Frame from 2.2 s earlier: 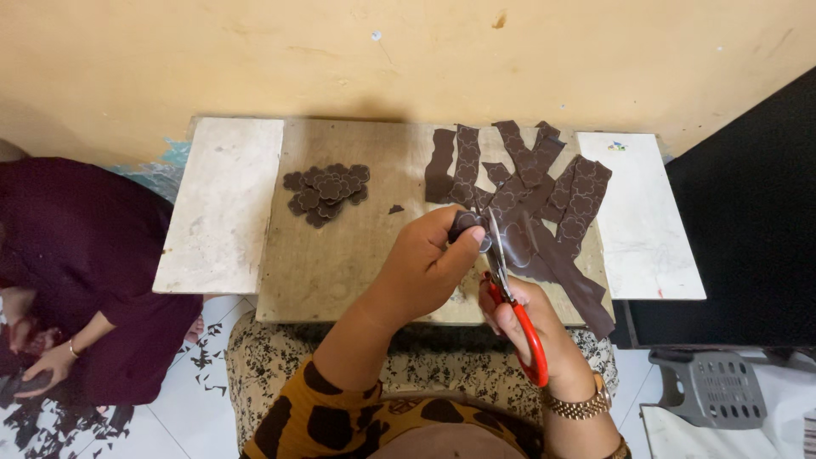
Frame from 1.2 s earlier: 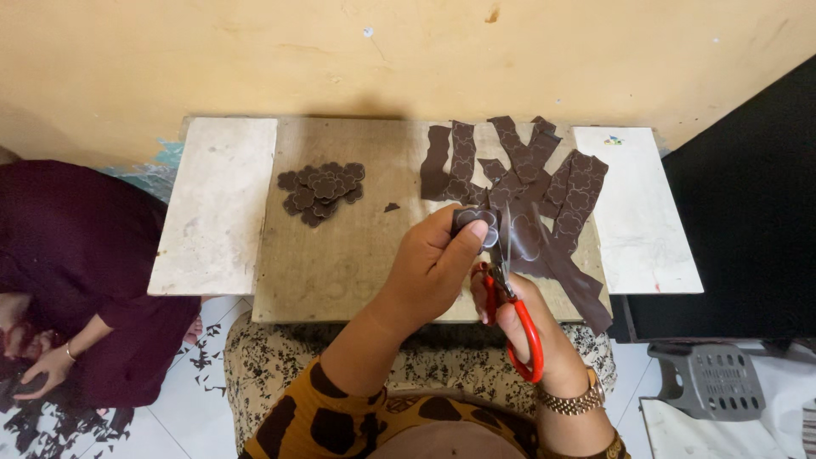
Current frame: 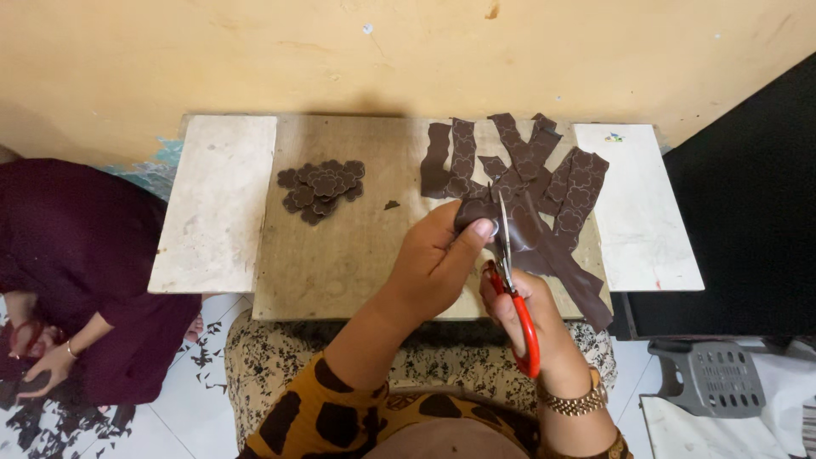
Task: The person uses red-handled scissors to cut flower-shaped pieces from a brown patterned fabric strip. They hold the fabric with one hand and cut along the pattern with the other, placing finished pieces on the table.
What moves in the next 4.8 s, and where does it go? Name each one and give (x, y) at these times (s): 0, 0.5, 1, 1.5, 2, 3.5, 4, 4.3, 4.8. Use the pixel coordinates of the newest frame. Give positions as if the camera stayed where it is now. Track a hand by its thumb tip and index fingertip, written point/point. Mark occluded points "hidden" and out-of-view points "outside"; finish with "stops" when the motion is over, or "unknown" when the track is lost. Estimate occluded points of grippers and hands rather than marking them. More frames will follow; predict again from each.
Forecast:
brown flower-shaped fabric cutout: (477, 218) (474, 221) (468, 222) (473, 226) (482, 236) (468, 232) (461, 225) (458, 224) (457, 214)
left hand: (484, 228)/(493, 232) (482, 231)/(477, 235) (475, 233)/(473, 234) (476, 236)/(470, 234) (483, 239)/(480, 236) (472, 222)/(475, 222) (468, 222)/(470, 221) stops
right hand: (501, 298)/(495, 310) (502, 304)/(497, 307) (496, 302)/(498, 313) (508, 303)/(499, 315) (520, 302)/(486, 315) (493, 291)/(498, 310) (491, 295)/(497, 311) (490, 298)/(497, 311) (487, 289)/(492, 307)

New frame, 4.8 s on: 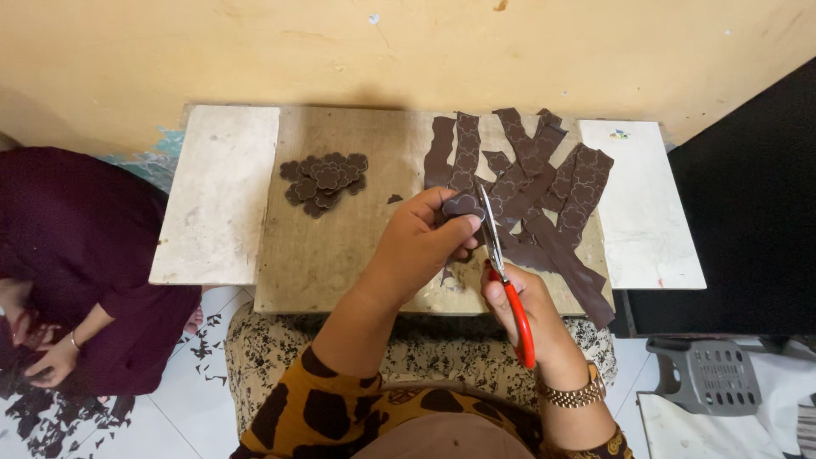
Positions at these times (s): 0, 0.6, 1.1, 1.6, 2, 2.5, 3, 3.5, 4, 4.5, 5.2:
brown flower-shaped fabric cutout: (463, 209) (466, 210) (473, 217) (480, 223) (478, 222) (472, 217) (470, 219) (463, 220) stops
left hand: (475, 221)/(473, 216) (474, 218)/(472, 222) (477, 218)/(480, 229) (487, 232)/(486, 243) (486, 230)/(483, 246) (475, 219)/(479, 221) (475, 223)/(479, 229) (470, 226)/(471, 232) (472, 228)/(474, 231) (474, 227)/(470, 232) (470, 232)/(467, 231)
right hand: (491, 284)/(495, 303) (498, 278)/(491, 302) (505, 289)/(478, 293) (502, 298)/(479, 295) (502, 291)/(487, 303) (499, 291)/(493, 306) (498, 294)/(497, 310) (491, 295)/(495, 313) (501, 302)/(487, 310) (496, 302)/(491, 312) (489, 300)/(493, 314)

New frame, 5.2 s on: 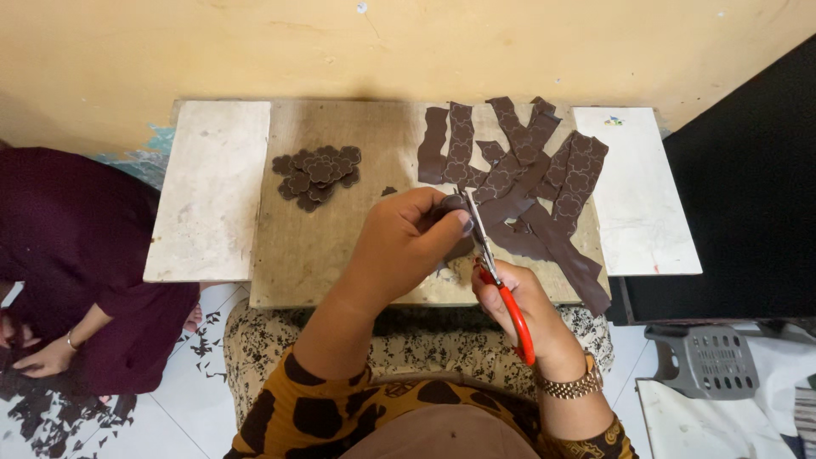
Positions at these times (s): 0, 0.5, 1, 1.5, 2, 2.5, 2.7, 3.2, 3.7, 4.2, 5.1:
red-handled scissors: (491, 269) (495, 266) (500, 263) (494, 246) (501, 238) (510, 236) (508, 238) (518, 233) (531, 239) (542, 222) (517, 180)
brown flower-shaped fabric cutout: (453, 212) (469, 219) (470, 216) (467, 195) (446, 187) (316, 173) stops
brown flower-patterned fabric strip: (500, 209) (500, 209) (500, 209) (500, 209) (500, 209) (500, 209) (500, 209) (454, 185) (443, 206) (496, 218) (443, 173)
left hand: (463, 220)/(460, 219) (476, 224)/(474, 224) (473, 218)/(472, 214) (458, 205)/(467, 165) (436, 197)/(446, 177) (346, 192)/(309, 165) (369, 194)/(330, 165) (440, 263)/(422, 233) (409, 228)/(406, 224) (456, 275)/(463, 278) (475, 159)/(473, 172)
right hand: (483, 288)/(488, 303) (500, 292)/(462, 277) (497, 278)/(490, 296) (483, 257)/(478, 273) (477, 252)/(477, 260) (482, 247)/(480, 260) (481, 252)/(480, 263) (489, 243)/(485, 261) (498, 244)/(495, 256) (510, 211)/(489, 214) (467, 202)/(470, 201)

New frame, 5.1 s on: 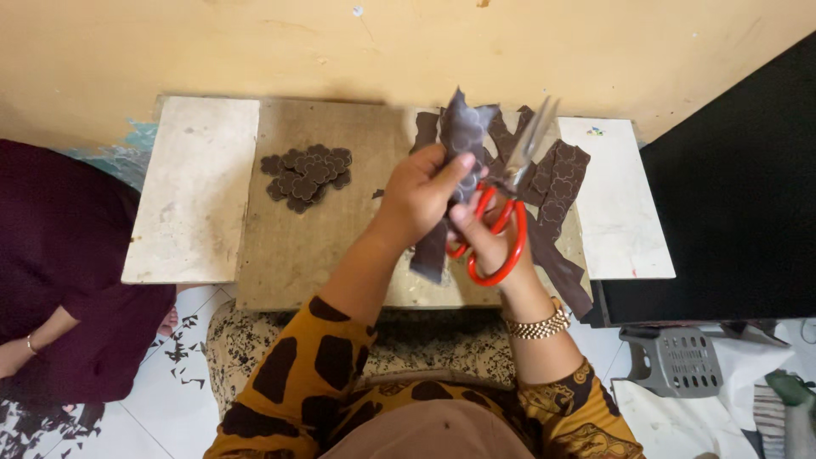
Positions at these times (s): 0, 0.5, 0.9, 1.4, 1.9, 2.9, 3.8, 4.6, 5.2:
red-handled scissors: (509, 186) (572, 163) (509, 218) (496, 235) (497, 239) (499, 241) (498, 246) (495, 250) (490, 259)
brown flower-patterned fabric strip: (456, 179) (467, 206) (468, 211) (470, 223) (471, 235) (471, 239) (471, 241) (449, 245) (442, 255)
left hand: (469, 164)/(467, 178) (475, 184)/(478, 186) (466, 171)/(474, 172) (472, 174)/(477, 172) (475, 181)/(478, 186) (475, 188)/(476, 192) (474, 185)/(476, 190) (465, 191)/(467, 199) (462, 205)/(456, 218)
right hand: (460, 206)/(462, 205) (501, 179)/(520, 181) (470, 245)/(475, 246) (489, 269)/(465, 258) (496, 273)/(473, 270) (498, 269)/(480, 276) (499, 268)/(478, 277) (488, 274)/(489, 286) (493, 288)/(484, 294)

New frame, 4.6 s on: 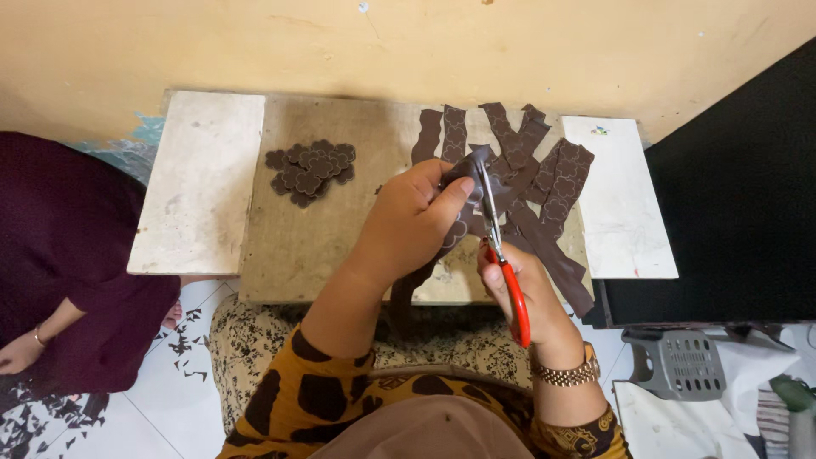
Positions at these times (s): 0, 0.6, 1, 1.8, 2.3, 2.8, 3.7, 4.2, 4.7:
red-handled scissors: (496, 245) (490, 253) (488, 251) (493, 252) (496, 250) (506, 247) (513, 246) (500, 246) (496, 244)
brown flower-patterned fabric strip: (449, 236) (441, 245) (441, 245) (450, 249) (457, 249) (475, 247) (489, 256) (464, 246) (463, 213)
left hand: (466, 185)/(468, 193) (463, 199)/(457, 212) (458, 200)/(454, 213) (472, 201)/(461, 218) (475, 199)/(480, 217) (484, 198)/(489, 218) (491, 199)/(502, 208) (471, 199)/(471, 217) (468, 191)/(449, 191)
right hand: (488, 268)/(489, 281) (492, 282)/(484, 289) (487, 272)/(487, 291) (497, 280)/(470, 284) (505, 275)/(470, 285) (509, 267)/(481, 278) (498, 265)/(479, 258) (496, 267)/(489, 282) (481, 256)/(494, 278)

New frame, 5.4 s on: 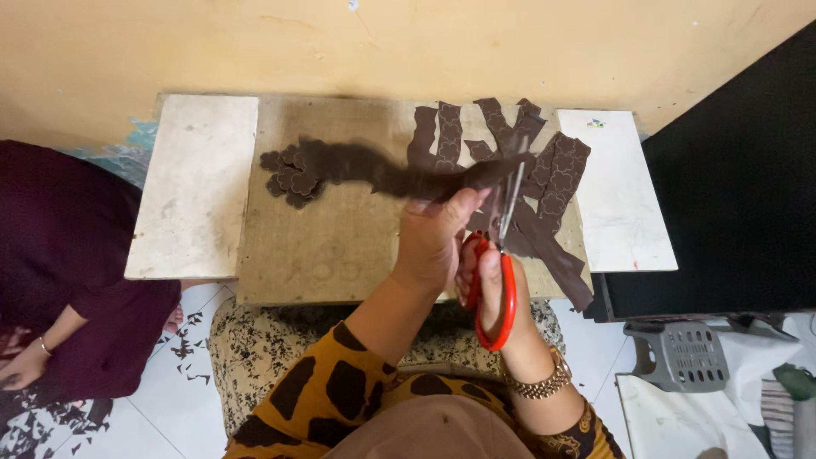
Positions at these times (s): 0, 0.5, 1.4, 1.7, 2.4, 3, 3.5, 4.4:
red-handled scissors: (498, 242) (485, 235) (481, 240) (485, 244) (492, 248) (489, 251) (491, 253) (507, 245)
brown flower-patterned fabric strip: (411, 181) (405, 202) (393, 180) (396, 182) (393, 182) (391, 165) (395, 165) (421, 186)
left hand: (467, 194)/(468, 179) (463, 187)/(461, 193) (443, 173)/(431, 169) (459, 186)/(446, 181) (468, 191)/(451, 199) (458, 189)/(456, 189) (465, 195)/(464, 193) (485, 202)/(474, 198)
right hand: (495, 255)/(470, 279) (483, 250)/(448, 266) (483, 261)/(458, 275) (487, 272)/(459, 272) (491, 272)/(467, 274) (486, 275)/(475, 283) (489, 278)/(469, 277) (522, 279)/(481, 283)

